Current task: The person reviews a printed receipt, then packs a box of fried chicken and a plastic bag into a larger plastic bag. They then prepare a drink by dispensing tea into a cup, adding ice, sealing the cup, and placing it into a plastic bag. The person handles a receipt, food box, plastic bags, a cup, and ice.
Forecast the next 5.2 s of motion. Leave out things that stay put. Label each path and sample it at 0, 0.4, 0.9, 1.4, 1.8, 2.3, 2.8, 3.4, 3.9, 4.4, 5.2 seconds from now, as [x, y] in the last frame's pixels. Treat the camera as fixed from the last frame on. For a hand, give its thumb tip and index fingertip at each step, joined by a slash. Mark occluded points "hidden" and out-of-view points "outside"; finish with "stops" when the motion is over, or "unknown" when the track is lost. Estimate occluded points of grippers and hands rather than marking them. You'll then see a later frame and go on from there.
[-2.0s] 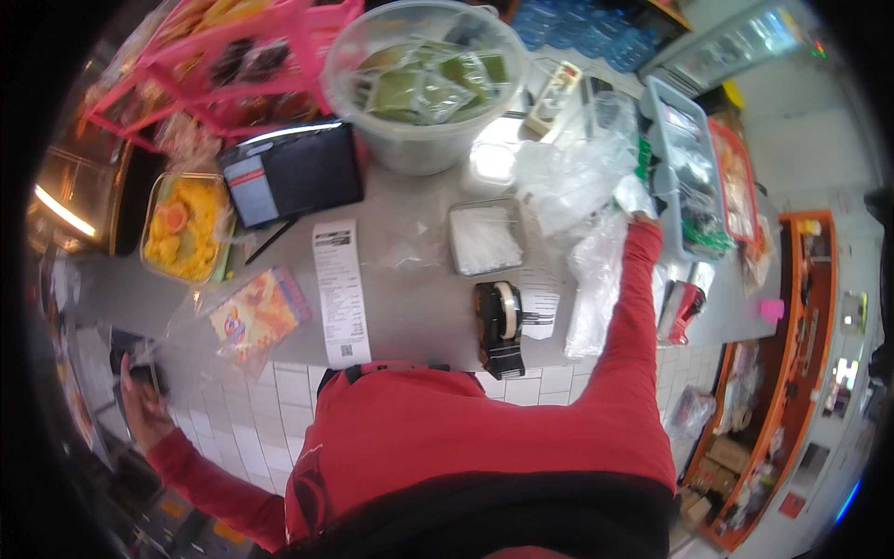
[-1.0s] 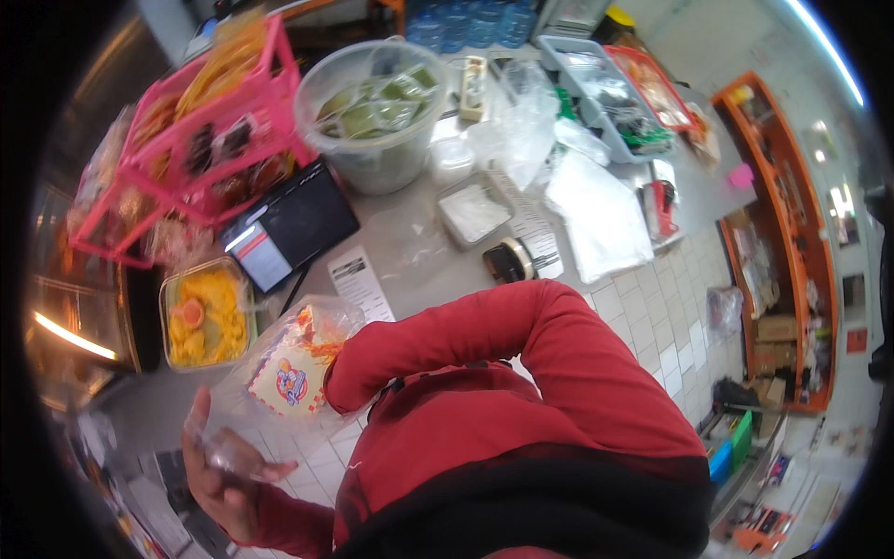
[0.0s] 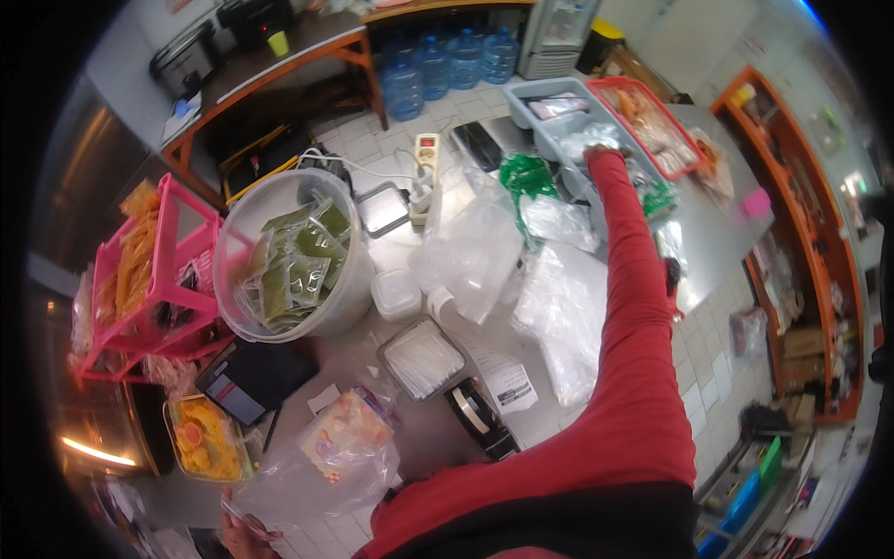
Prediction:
printed paper food box: [345, 433] [345, 433] [345, 433] [345, 433] [345, 433] [345, 433] [345, 433] [345, 433] [336, 434] [327, 434] [313, 465]
clear plastic bag: [321, 468] [325, 475] [328, 471] [326, 473] [328, 467] [332, 465] [291, 505] [292, 498] [272, 510] [261, 485] [291, 480]
wrapped black straw: hidden hidden hidden hidden hidden [426, 355] [283, 479] [296, 500] [285, 491] [275, 481] hidden
left hand: [230, 511]/[221, 486] [234, 515]/[227, 494] [233, 507]/[228, 485] [233, 514]/[227, 491] [234, 520]/[229, 495] [243, 529]/[235, 488] [259, 531]/[252, 491] [264, 531]/[259, 517] [314, 499]/[298, 467] [221, 463]/[232, 473] [276, 472]/[281, 465]
right hand: [584, 164]/[583, 161] [582, 167]/[583, 165] [584, 173]/[586, 173] [585, 169]/[587, 168] [581, 181]/[586, 175] [620, 263]/[625, 240] [349, 464]/[302, 451] [390, 390]/[356, 377] [275, 523]/[266, 517] [312, 456]/[277, 455] [431, 345]/[423, 333]

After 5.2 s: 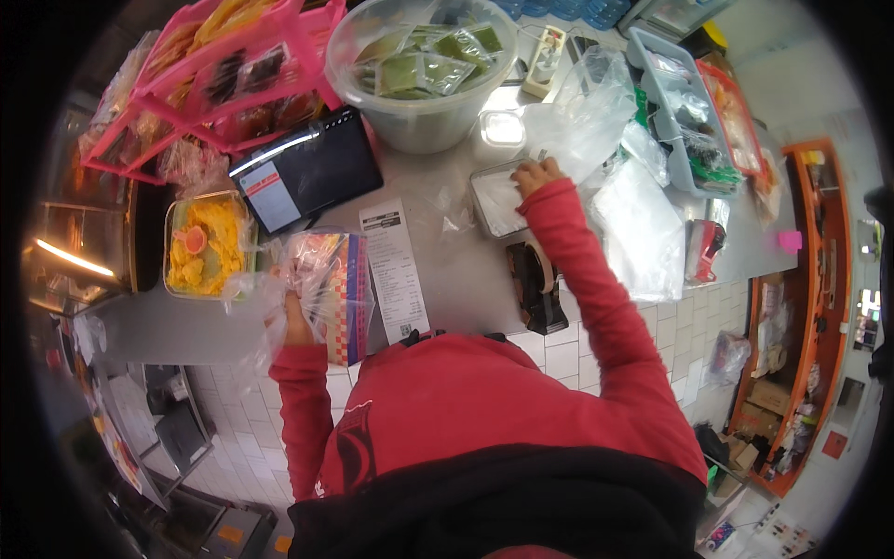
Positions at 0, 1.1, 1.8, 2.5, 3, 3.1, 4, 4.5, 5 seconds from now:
clear plastic bag: [310, 296] [324, 311] [314, 312] [314, 310] [317, 311] [317, 311] [311, 313] stops
white cable tie: hidden [372, 341] [322, 302] [325, 303] [324, 301] [323, 301] [320, 304] [329, 280] [313, 295]
left hand: [297, 281]/[305, 276] [328, 313]/[322, 297] [324, 307]/[307, 295] [315, 308]/[314, 293] [313, 310]/[314, 292] [312, 309]/[313, 292] [309, 307]/[306, 293] [317, 305]/[307, 295] [302, 294]/[294, 294]
right hand: [513, 195]/[512, 180] [377, 335]/[382, 338] [328, 306]/[333, 299] [332, 305]/[333, 303] [331, 308]/[329, 303] [329, 308]/[329, 304] [323, 309]/[328, 303] [323, 298]/[325, 288] [324, 299]/[323, 289]

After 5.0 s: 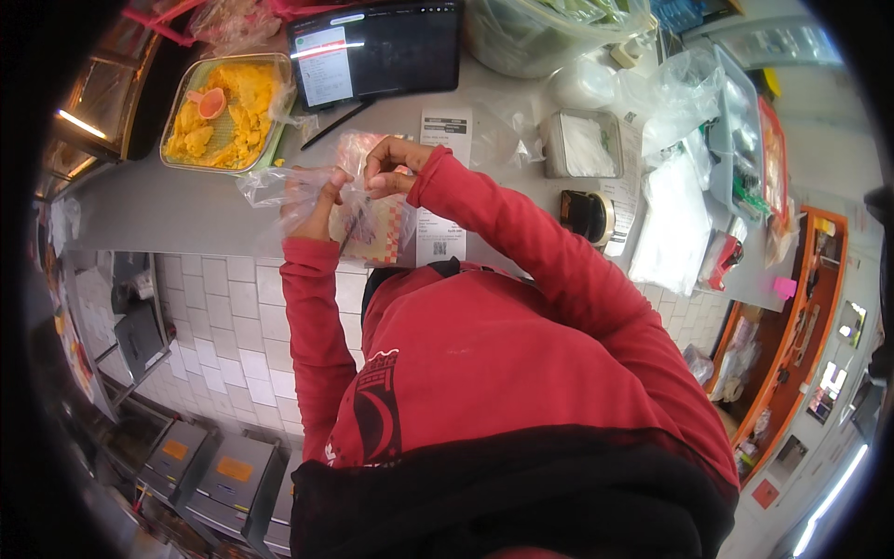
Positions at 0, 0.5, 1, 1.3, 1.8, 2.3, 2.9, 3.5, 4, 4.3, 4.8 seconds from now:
long printed receipt: [443, 189] [445, 191] [477, 253] [540, 231] [526, 319] [545, 327] [373, 193] [370, 203] [370, 203] hidden hidden
left hand: [341, 176]/[328, 176] [342, 233]/[344, 252] [464, 208]/[466, 197] [536, 226]/[544, 201] [560, 311]/[571, 297] [574, 287]/[565, 291] [360, 141]/[362, 119] [339, 120]/[332, 94] [507, 325]/[516, 317] [527, 412]/[533, 408] [544, 392]/[545, 377]
right hand: [371, 186]/[371, 175] [444, 257]/[426, 214] [508, 293]/[507, 258] [578, 269]/[590, 262] [601, 384]/[594, 376] [573, 369]/[568, 367] [425, 191]/[426, 205] [418, 258]/[415, 289] [484, 352]/[470, 349] [502, 445]/[493, 441] [560, 511]/[558, 506]

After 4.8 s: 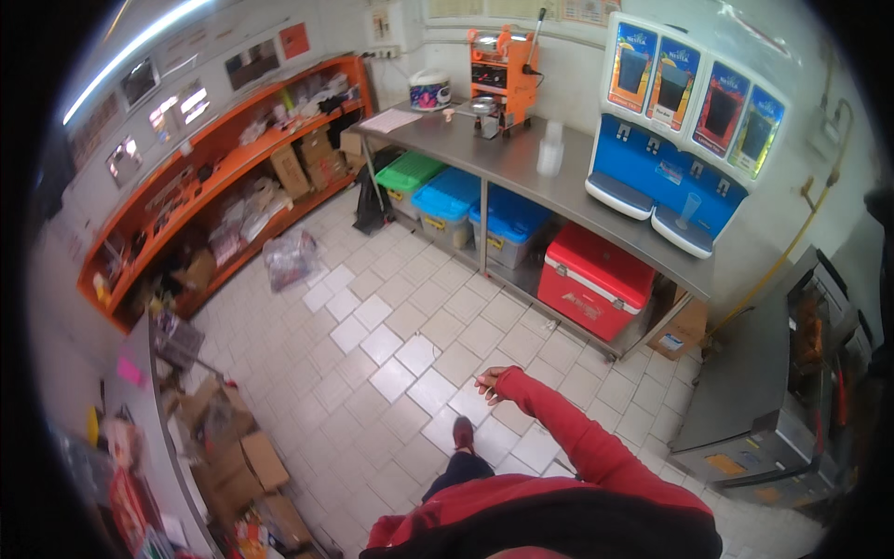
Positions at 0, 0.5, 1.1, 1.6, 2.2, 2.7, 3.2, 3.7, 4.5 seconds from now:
clear plastic cup: [555, 134] [555, 134] [555, 132] [541, 114] [486, 168] [551, 181] [597, 199] [601, 186] [620, 169]
conical plastic measuring cup: [689, 210] [689, 210] [689, 210] [689, 210] [689, 210] [689, 210] [648, 173] stops
left hand: [407, 518]/[401, 515] [418, 334]/[421, 326] [461, 270]/[458, 273] [521, 115]/[525, 115] [487, 160]/[488, 164] [547, 182]/[555, 174] [597, 191]/[601, 190] [600, 184]/[601, 175] [623, 178]/[617, 158]
right hand: [477, 376]/[476, 384] [535, 187]/[544, 182] [549, 133]/[561, 116] [555, 116]/[572, 105] [549, 133]/[555, 119] [679, 216]/[701, 219] [638, 175]/[657, 176] [640, 168]/[657, 166] [641, 169]/[658, 167]

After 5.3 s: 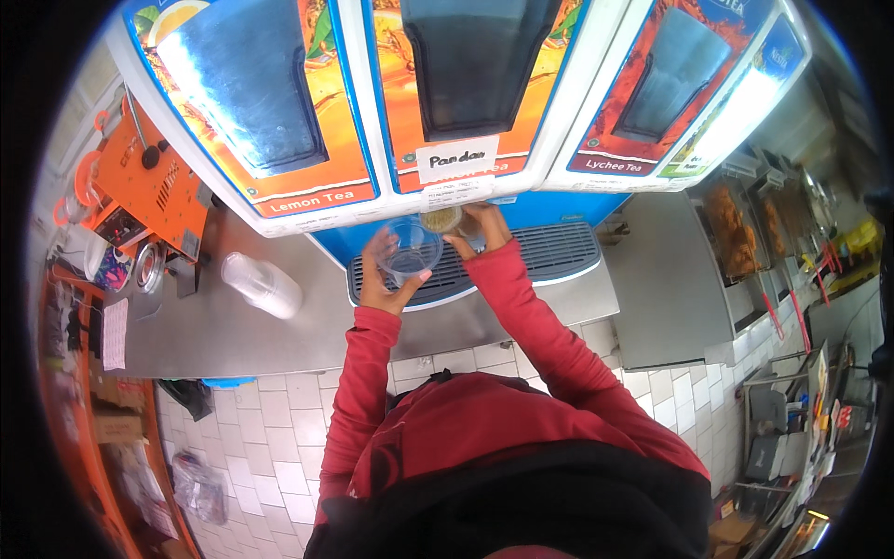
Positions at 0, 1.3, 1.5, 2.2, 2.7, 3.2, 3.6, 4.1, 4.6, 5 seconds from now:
clear plastic cup: [408, 250] [398, 265] [399, 265] [427, 377] [436, 399] [451, 333] [405, 345] [358, 420] [379, 402] [401, 386]
conical plastic measuring cup: [444, 221] [448, 228] [447, 225] [538, 379] [550, 393] [524, 254] [457, 286] [461, 239] [492, 204] hidden
left hand: [428, 276]/[384, 230] [391, 281]/[375, 231] [404, 284]/[374, 234] [411, 448]/[416, 314] [439, 481]/[436, 337] [456, 391]/[430, 275] [429, 396]/[381, 303] [390, 445]/[338, 397] [397, 413]/[367, 389] [415, 395]/[390, 376]
right hand: [449, 241]/[465, 204] [438, 229]/[460, 190] [436, 229]/[459, 190] [518, 354]/[562, 305] [525, 386]/[589, 347] [529, 265]/[502, 272] [471, 290]/[453, 258] [440, 266]/[466, 231] [466, 355]/[464, 346] [460, 345]/[457, 342]

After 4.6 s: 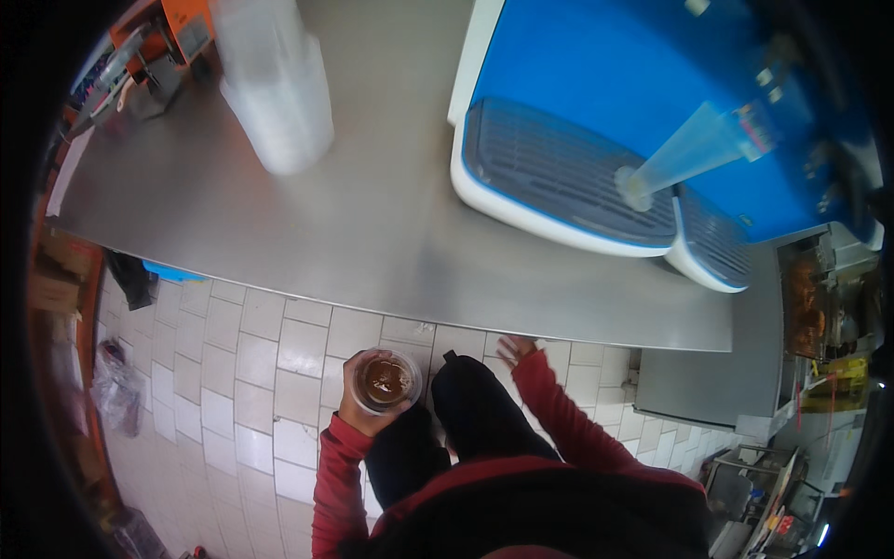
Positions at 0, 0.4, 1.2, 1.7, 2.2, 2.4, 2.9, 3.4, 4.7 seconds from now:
clear plastic cup: [386, 382] [408, 357] [364, 398] [374, 406] [384, 399] [389, 395] [397, 391] [403, 390] [417, 331]
red cooler lid: hidden [483, 291] [492, 256] [502, 233] [495, 232] [496, 230] [501, 223] [494, 227] [502, 219]
left hand: [411, 407]/[373, 354] [423, 374]/[398, 338] [389, 403]/[350, 385] [398, 409]/[356, 394] [408, 407]/[368, 387] [413, 403]/[373, 381] [421, 402]/[382, 377] [425, 402]/[388, 376] [440, 341]/[400, 313]
right hand: [513, 341]/[509, 328] [505, 326]/[501, 319] [511, 233]/[511, 229] [507, 233]/[507, 229] [504, 235]/[503, 230] [503, 235]/[502, 230] [478, 229]/[477, 223] [462, 223]/[461, 217] [447, 281]/[434, 282]

